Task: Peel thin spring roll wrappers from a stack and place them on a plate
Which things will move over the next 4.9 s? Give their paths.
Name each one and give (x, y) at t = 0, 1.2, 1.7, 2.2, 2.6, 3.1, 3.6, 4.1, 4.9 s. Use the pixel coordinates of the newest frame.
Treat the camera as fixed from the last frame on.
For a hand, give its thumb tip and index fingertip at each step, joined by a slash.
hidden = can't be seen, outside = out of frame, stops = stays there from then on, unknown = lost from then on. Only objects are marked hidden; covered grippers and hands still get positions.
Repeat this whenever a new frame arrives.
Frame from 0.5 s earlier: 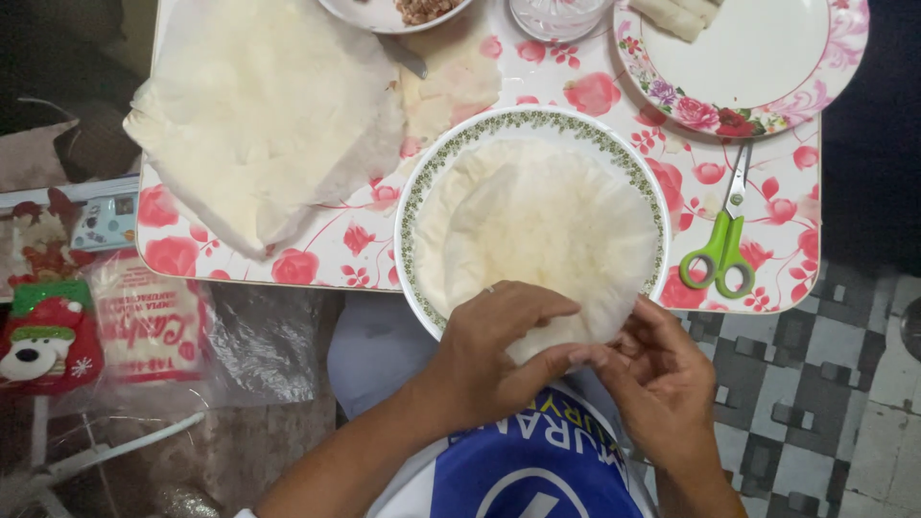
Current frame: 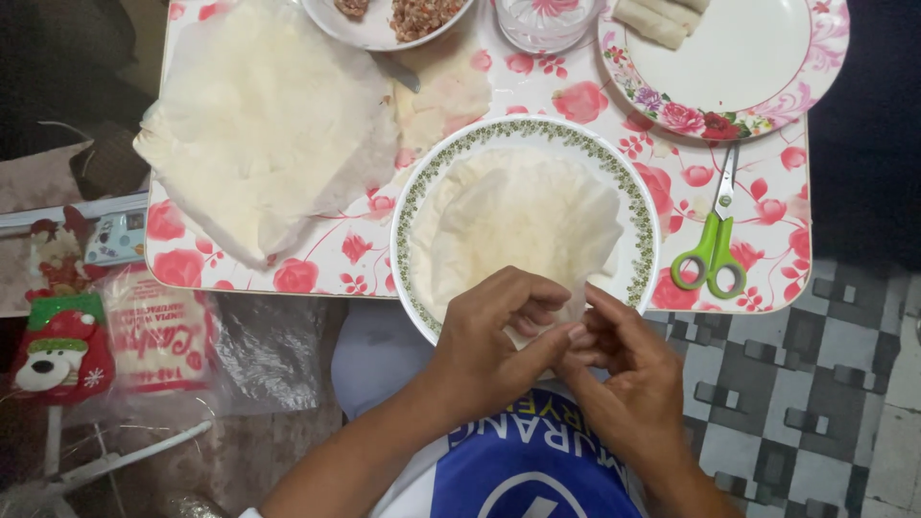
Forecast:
thin translucent spring roll wrappers: (527, 248) (527, 255) (522, 252) (525, 239) (532, 238) (564, 253) (570, 248) (540, 231) (501, 235)
left hand: (574, 329)/(566, 303) (540, 287)/(539, 264) (536, 302)/(535, 269) (559, 302)/(564, 274) (542, 311)/(521, 319) (529, 270)/(534, 263) (568, 224)/(547, 229) (505, 211)/(500, 234) (457, 205)/(450, 234)
right hand: (556, 350)/(588, 288) (568, 333)/(582, 310) (565, 324)/(578, 303) (565, 300)/(581, 280) (574, 285)/(592, 277) (597, 280)/(615, 266) (598, 241)/(607, 225) (554, 234)/(552, 230) (527, 233)/(535, 249)

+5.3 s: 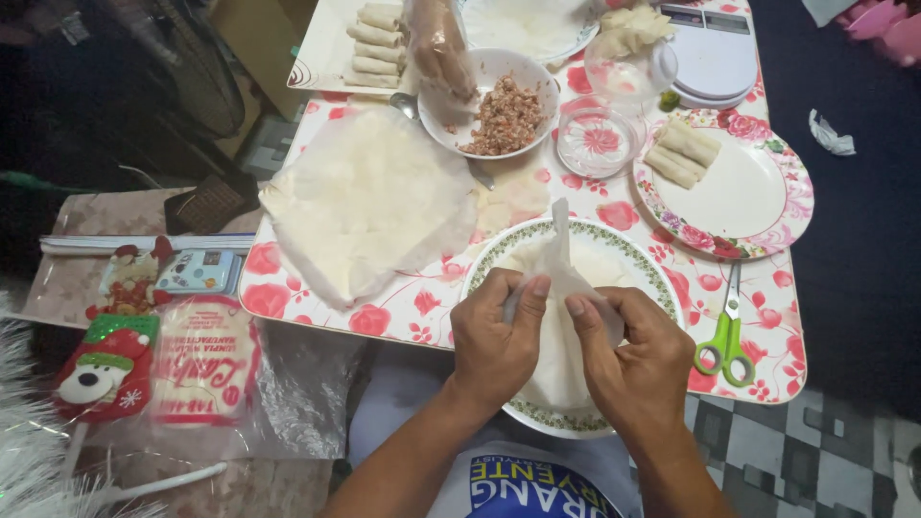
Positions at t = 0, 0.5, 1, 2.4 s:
left hand: (540, 283)/(526, 300) (533, 287)/(520, 304) (531, 284)/(515, 308) (537, 290)/(506, 320)
right hand: (578, 299)/(584, 305) (587, 295)/(592, 307) (595, 293)/(600, 308) (610, 294)/(613, 309)

